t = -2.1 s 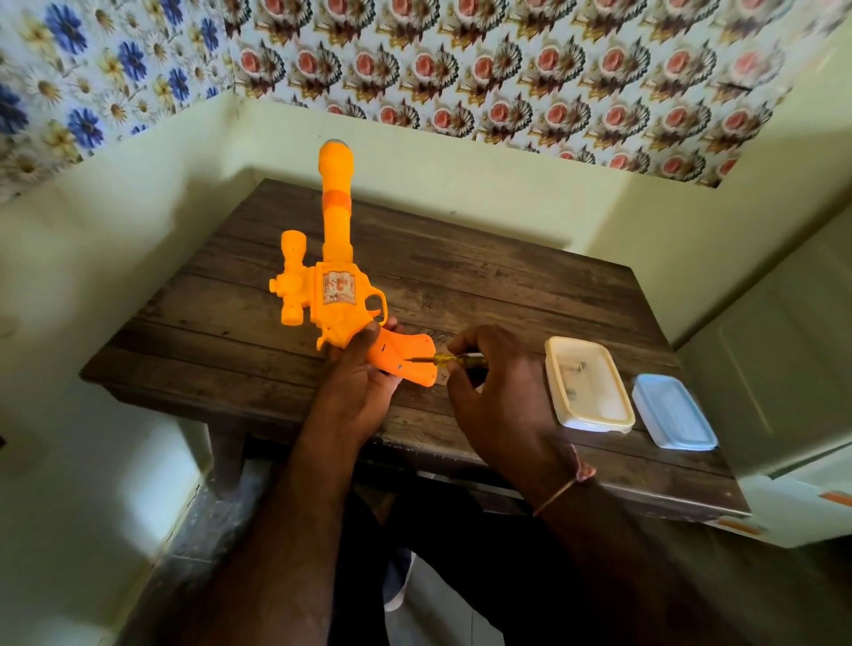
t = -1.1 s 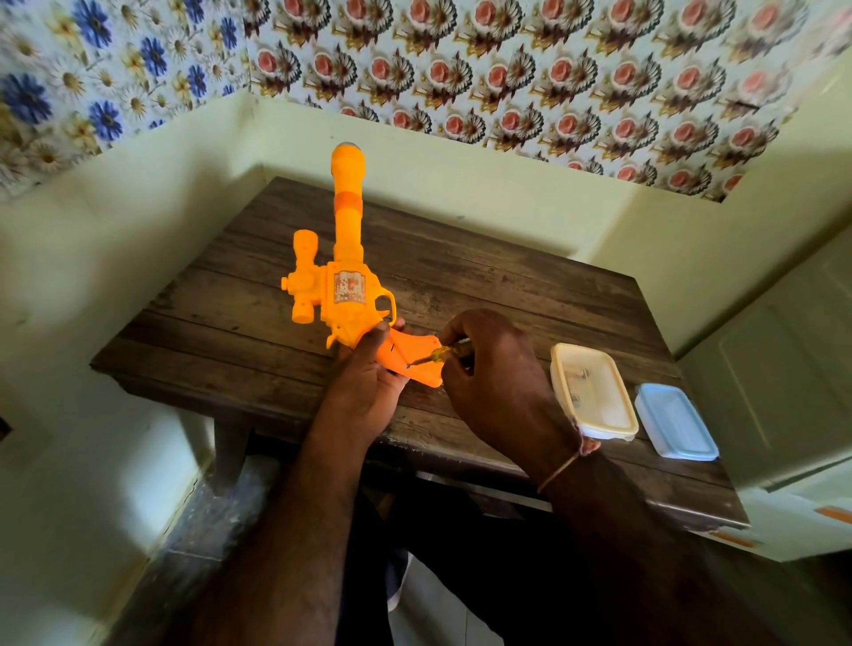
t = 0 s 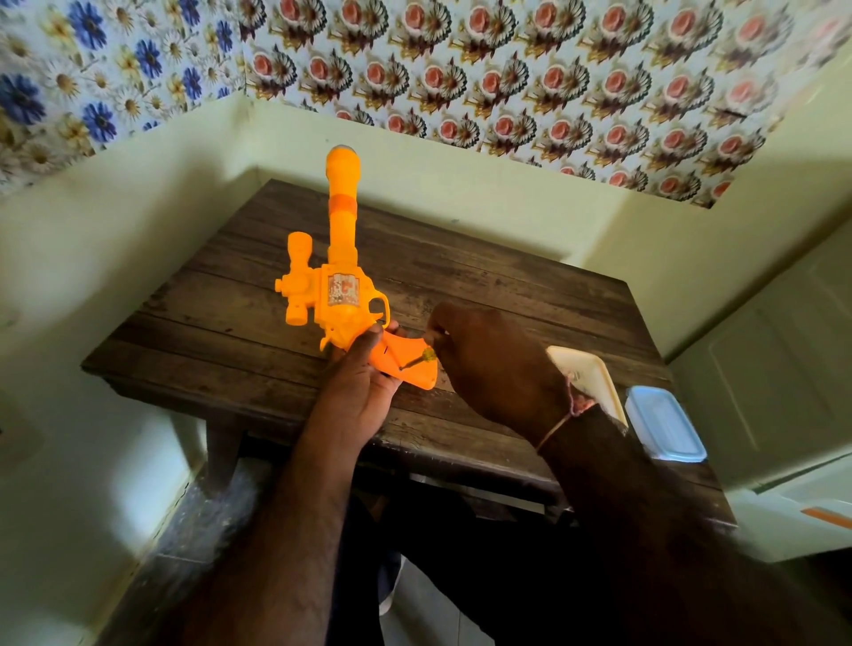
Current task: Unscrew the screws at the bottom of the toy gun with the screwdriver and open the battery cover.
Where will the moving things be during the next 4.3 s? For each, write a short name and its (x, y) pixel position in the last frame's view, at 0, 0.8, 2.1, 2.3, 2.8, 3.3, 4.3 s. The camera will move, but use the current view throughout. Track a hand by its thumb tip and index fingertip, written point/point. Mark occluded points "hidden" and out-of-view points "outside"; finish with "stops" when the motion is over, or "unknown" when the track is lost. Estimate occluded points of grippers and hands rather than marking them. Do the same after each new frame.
yellow screwdriver: (429, 353) (424, 328) (417, 317) (416, 319) (418, 326) (421, 319) (421, 319)
right hand: (427, 330)/(428, 334) (399, 329)/(400, 317) (404, 315)/(393, 294) (389, 315)/(395, 298) (403, 313)/(404, 303) (400, 321)/(405, 309) (408, 328)/(396, 301)

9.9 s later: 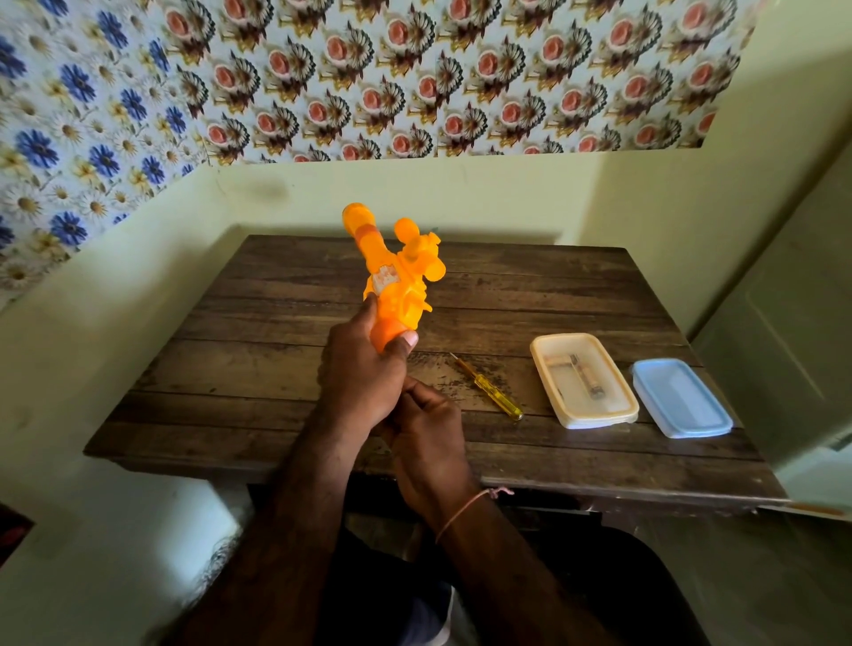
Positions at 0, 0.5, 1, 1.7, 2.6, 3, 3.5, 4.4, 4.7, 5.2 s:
orange toy gun: (395, 290) (398, 289) (368, 286) (301, 319) (297, 316) stops
yellow screwdriver: (487, 386) (487, 386) (487, 386) (395, 389) (382, 391) (377, 390) (373, 382) (366, 380) stops
left hand: (418, 329)/(383, 287) (418, 325)/(379, 285) (389, 322)/(381, 298) (303, 344)/(324, 329) (294, 343)/(316, 324) (294, 345)/(318, 327) (300, 342)/(318, 329) (294, 346)/(315, 326) stops

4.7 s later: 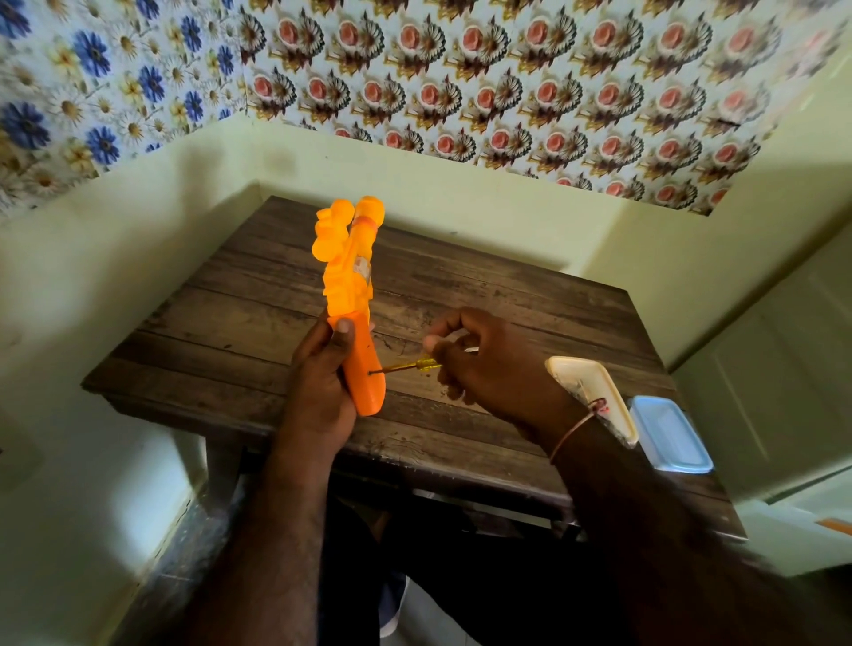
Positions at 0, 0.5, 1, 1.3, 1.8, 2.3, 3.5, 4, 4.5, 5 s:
right hand: (427, 338)/(430, 338) (432, 334)/(431, 339) (435, 345)/(432, 333) (436, 329)/(435, 334) (436, 346)/(435, 328) (440, 358)/(437, 325) (444, 354)/(440, 324) (436, 339)/(438, 326) (442, 326)/(438, 331) (448, 337)/(441, 332)

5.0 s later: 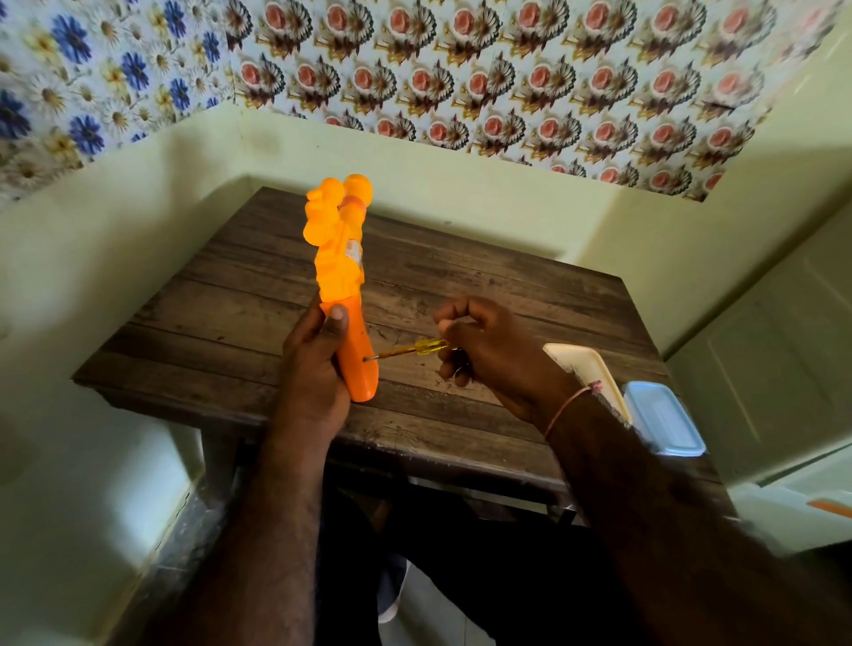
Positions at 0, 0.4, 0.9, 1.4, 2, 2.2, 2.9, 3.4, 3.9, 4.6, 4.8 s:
orange toy gun: (341, 272) (346, 268) (417, 265) (443, 287) (425, 287) (426, 282) (431, 284) (420, 293) stops
yellow screwdriver: (426, 346) (465, 372) (464, 377) stops
left hand: (351, 301)/(351, 293) (359, 296)/(356, 290) (425, 304)/(414, 270) (446, 332)/(422, 281) (432, 327)/(404, 281) (433, 324)/(405, 276) (438, 327)/(409, 277) (443, 337)/(405, 321) (454, 353)/(407, 315) (434, 360)/(381, 313) (439, 354)/(418, 343)
right hand: (441, 325)/(434, 320) (469, 373)/(471, 356) (445, 354)/(418, 347) (417, 355)/(385, 342) (401, 371)/(378, 356) (399, 371)/(379, 361) (403, 370)/(386, 355) (398, 383)/(391, 374) (399, 383)/(392, 376) (405, 382)/(403, 375) (402, 380)/(395, 365)

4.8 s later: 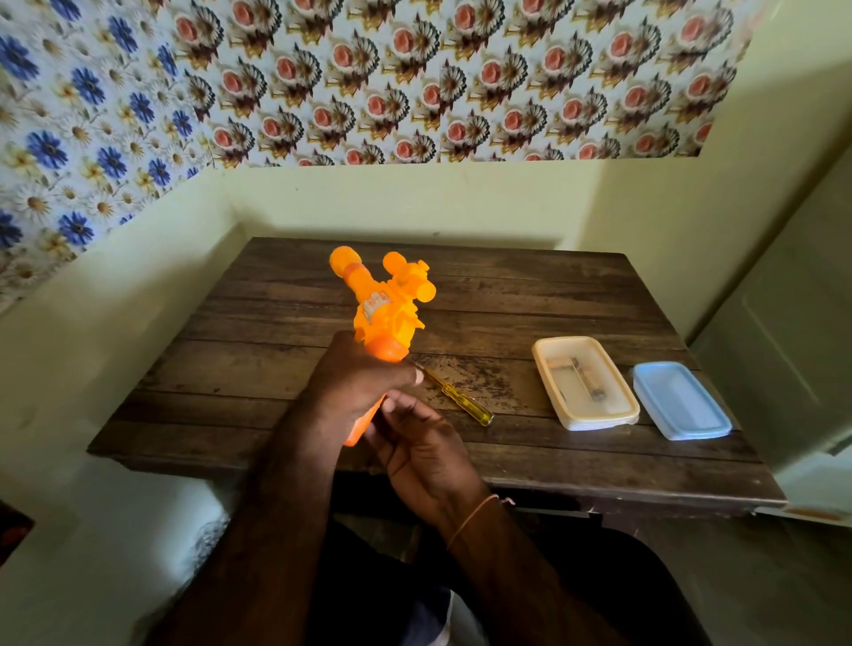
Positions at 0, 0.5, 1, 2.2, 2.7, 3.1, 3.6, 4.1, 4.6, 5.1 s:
orange toy gun: (385, 316) (383, 314) (386, 315) (394, 311) (396, 312) (379, 302) (289, 338) (299, 350) (317, 346) (316, 348)
yellow screwdriver: (454, 393) (454, 393) (454, 393) (454, 393) (454, 393) (454, 393) (454, 393) (444, 384) (409, 364) (382, 393)
left hand: (416, 373)/(393, 365) (426, 351)/(382, 347) (426, 359)/(358, 333) (432, 364)/(362, 332) (431, 365)/(364, 332) (425, 338)/(375, 328) (271, 346)/(328, 340) (327, 362)/(346, 358) (298, 356)/(358, 353) (314, 358)/(357, 357)
right hand: (382, 405)/(373, 391) (383, 405)/(370, 389) (375, 413)/(364, 392) (386, 406)/(371, 394) (382, 407)/(372, 398) (383, 419)/(375, 395) (484, 374)/(472, 363) (439, 387)/(442, 376) (404, 371)/(397, 379) (354, 426)/(369, 386)

